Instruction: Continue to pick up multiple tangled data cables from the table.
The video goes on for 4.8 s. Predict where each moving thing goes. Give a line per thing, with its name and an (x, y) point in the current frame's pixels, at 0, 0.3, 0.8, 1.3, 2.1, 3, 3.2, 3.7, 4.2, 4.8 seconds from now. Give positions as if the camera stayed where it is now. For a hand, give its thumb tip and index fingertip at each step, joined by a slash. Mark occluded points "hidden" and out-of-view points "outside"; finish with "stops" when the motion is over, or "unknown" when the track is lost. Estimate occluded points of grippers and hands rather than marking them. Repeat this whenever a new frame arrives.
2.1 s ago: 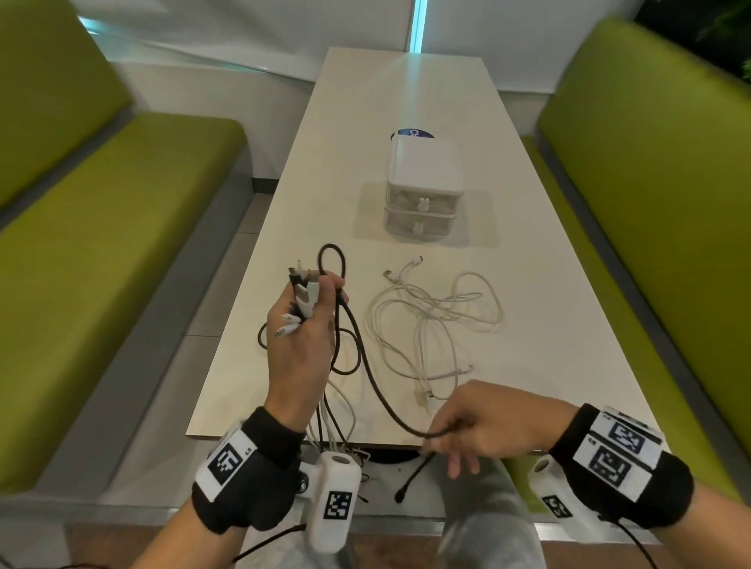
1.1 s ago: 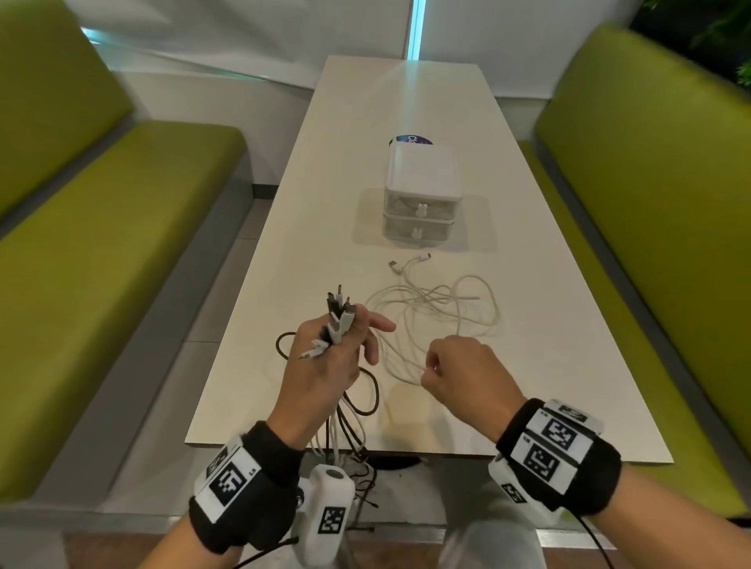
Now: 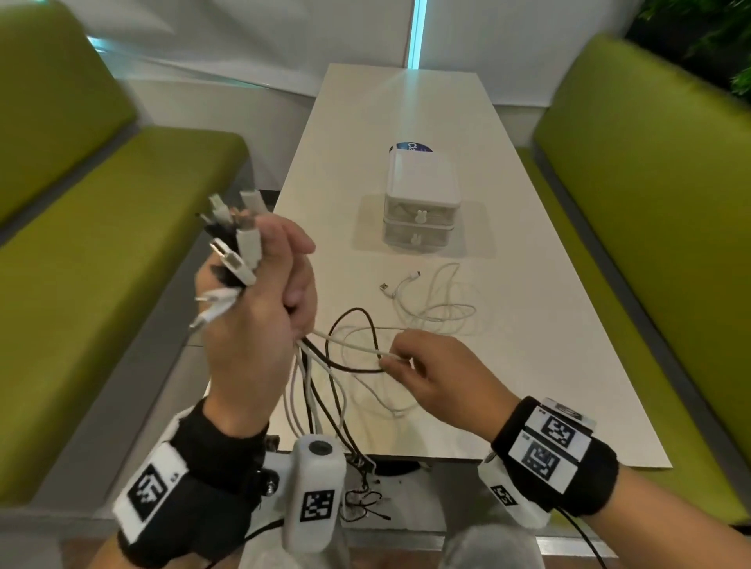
bundle of black and white data cables: (235, 252) (356, 297) (388, 340) (270, 280) (341, 296) (299, 279) (322, 299) (371, 331) (352, 316) (360, 322)
white data cable: (370, 351) (415, 345) (422, 324) (370, 283) (399, 311) (367, 314) (382, 345) (366, 536) (316, 460) hidden
white data cable: (440, 309) (440, 309) (440, 309) (440, 309) (440, 309) (440, 309) (440, 309) (440, 309) (450, 354) (448, 354)
left hand: (271, 220)/(304, 259) (389, 292)/(395, 309) (408, 341)/(421, 353) (313, 270)/(340, 266) (373, 285)/(387, 294) (330, 256)/(352, 264) (361, 280)/(387, 285) (404, 336)/(429, 338) (378, 298)/(406, 321) (385, 310)/(411, 333)
right hand: (382, 361)/(404, 376) (412, 337)/(430, 367) (411, 336)/(412, 363) (443, 310)/(441, 324) (427, 325)/(438, 353) (426, 377)/(423, 383) (448, 486)/(420, 466) (435, 382)/(430, 393) (463, 361)/(450, 345) (444, 390)/(441, 389)

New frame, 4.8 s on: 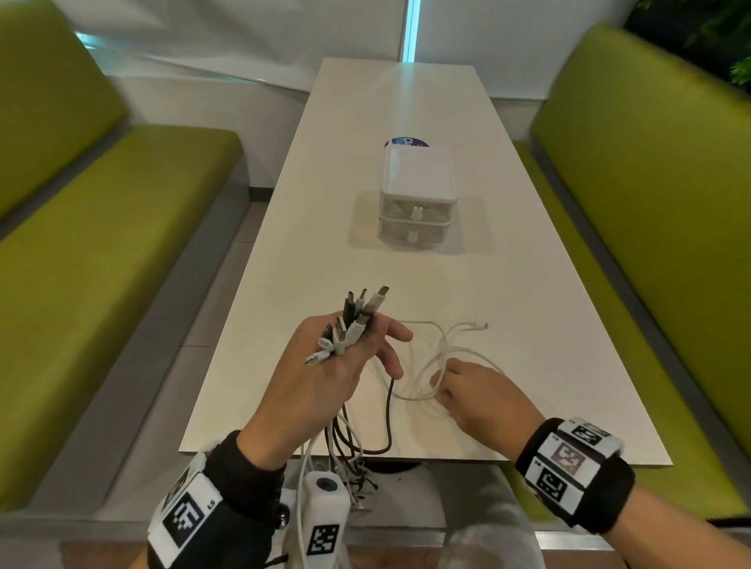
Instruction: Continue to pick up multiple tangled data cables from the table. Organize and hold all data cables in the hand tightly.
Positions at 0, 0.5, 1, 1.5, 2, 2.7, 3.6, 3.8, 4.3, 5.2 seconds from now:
bundle of black and white data cables: (352, 325) (397, 329) (402, 342) (178, 220) (248, 247) (334, 290) (223, 319) (153, 299) (49, 239) outside
white data cable: (442, 358) (474, 412) (528, 527) outside (422, 516) outside hidden hidden hidden hidden
left hand: (378, 312)/(405, 335) (423, 319)/(433, 306) (429, 328)/(442, 315) (223, 190)/(254, 236) (282, 216)/(310, 257) (372, 267)/(394, 311) (216, 286)/(222, 328) (155, 263)/(138, 319) (32, 260)/(10, 238) outside
right hand: (441, 390)/(438, 389) (443, 331)/(428, 334) (422, 351)/(403, 349) (428, 419)/(454, 437) (420, 416)/(435, 398) (391, 459)/(382, 432) (205, 388)/(188, 380) (105, 384)/(102, 382) outside unknown

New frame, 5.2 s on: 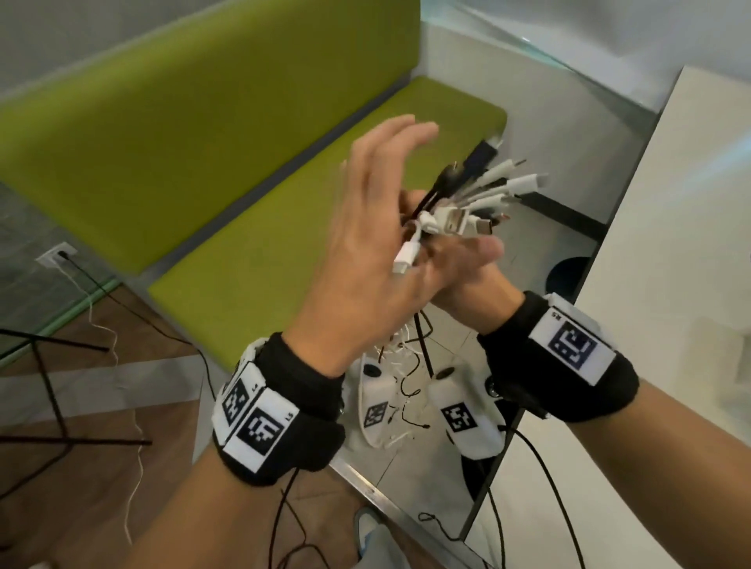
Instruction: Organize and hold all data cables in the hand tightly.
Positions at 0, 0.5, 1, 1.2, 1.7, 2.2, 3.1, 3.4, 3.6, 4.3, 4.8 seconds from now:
bundle of black and white data cables: (452, 214) (484, 289) (515, 302) (531, 286) (545, 321) (547, 311) (471, 401) (543, 309) (461, 393) (582, 273) (618, 308)
left hand: (499, 242)/(432, 139) (455, 343)/(442, 332) (451, 370)/(426, 339) (467, 348)/(462, 351) (482, 357)/(446, 372) (466, 313)/(473, 266) (566, 302)/(573, 274) (585, 291)/(562, 306) (550, 281)/(590, 251) (484, 286)/(503, 270) (533, 405)/(506, 405)

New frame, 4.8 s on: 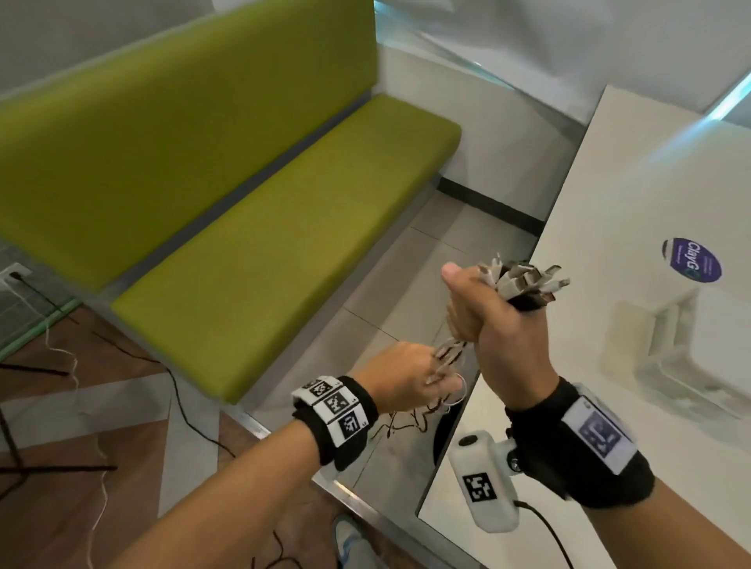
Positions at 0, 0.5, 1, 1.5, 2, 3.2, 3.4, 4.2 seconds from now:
bundle of black and white data cables: (520, 287) (567, 320) (562, 280) (569, 284) (598, 305) (512, 316) (494, 305) (512, 295)
left hand: (467, 380)/(450, 384) (408, 351)/(414, 350) (366, 341)/(370, 346) (452, 401)/(463, 404) (401, 399)/(393, 412) (355, 364)/(356, 361) (397, 358)/(411, 346) (365, 399)/(362, 409)
right hand: (450, 271)/(490, 319) (514, 308)/(560, 353) (503, 266)/(545, 305) (492, 266)/(543, 302) (496, 278)/(566, 318) (447, 290)/(507, 316) (427, 289)/(477, 322) (438, 272)/(511, 294)

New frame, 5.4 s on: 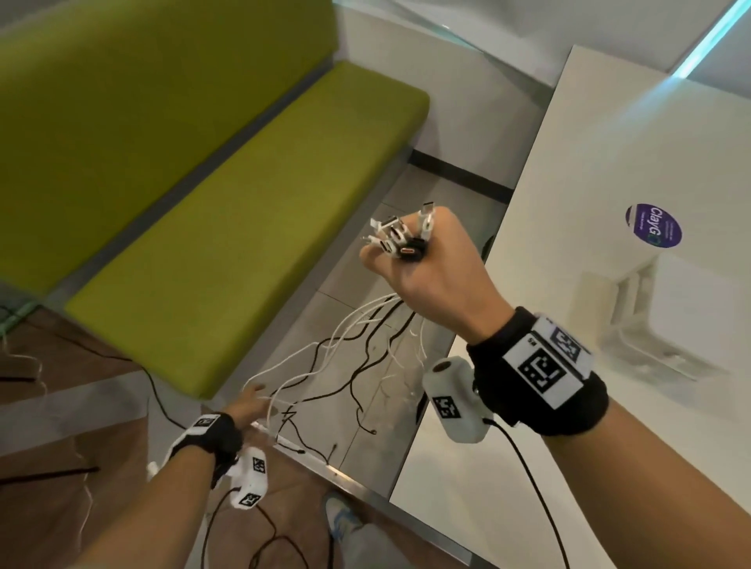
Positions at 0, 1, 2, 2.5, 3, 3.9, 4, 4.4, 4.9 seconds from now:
bundle of black and white data cables: (402, 239) (434, 232) (396, 250) (442, 225) (393, 245) (425, 221) (424, 221) (433, 198) (449, 234)
left hand: (273, 417)/(265, 399) (263, 415)/(253, 393) (293, 391)/(287, 383) (283, 392)/(236, 344) (278, 368)/(279, 323) (267, 339)/(271, 327) (272, 345)/(280, 329) (430, 331)/(430, 317) (404, 346)/(384, 349)
right hand: (368, 248)/(408, 266) (387, 239)/(440, 250) (360, 257)/(398, 276) (396, 228)/(437, 253) (354, 244)/(397, 273) (373, 209)/(372, 243) (370, 207)/(369, 241) (367, 174)/(356, 216) (380, 214)/(376, 258)

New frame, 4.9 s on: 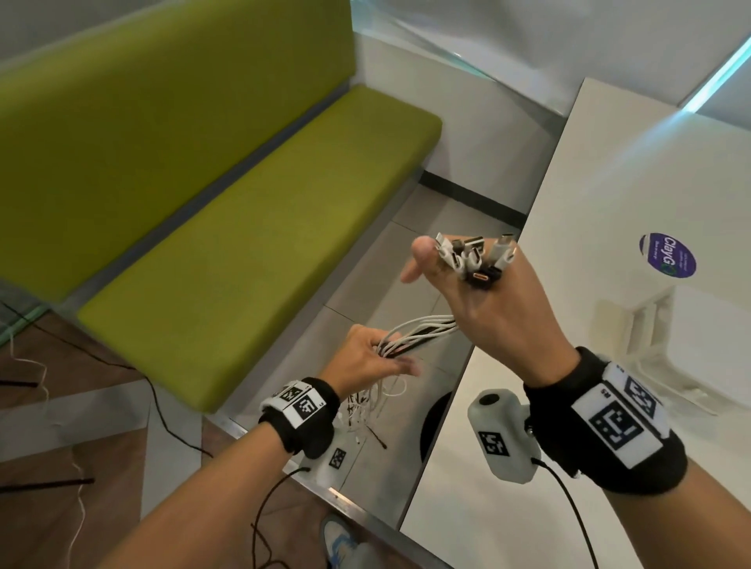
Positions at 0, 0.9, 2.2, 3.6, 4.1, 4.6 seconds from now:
bundle of black and white data cables: (476, 262) (573, 323) (641, 313) (661, 306) (639, 311) (627, 319)
left hand: (422, 369)/(403, 372) (457, 386)/(477, 375) (359, 411)/(362, 413) (341, 393)/(357, 371) (317, 384)/(336, 372) (358, 402)/(351, 392)
right hand: (415, 242)/(407, 284) (548, 302)/(521, 342) (633, 294)/(584, 335) (624, 284)/(585, 324) (604, 290)/(567, 328) (594, 299)/(564, 340)

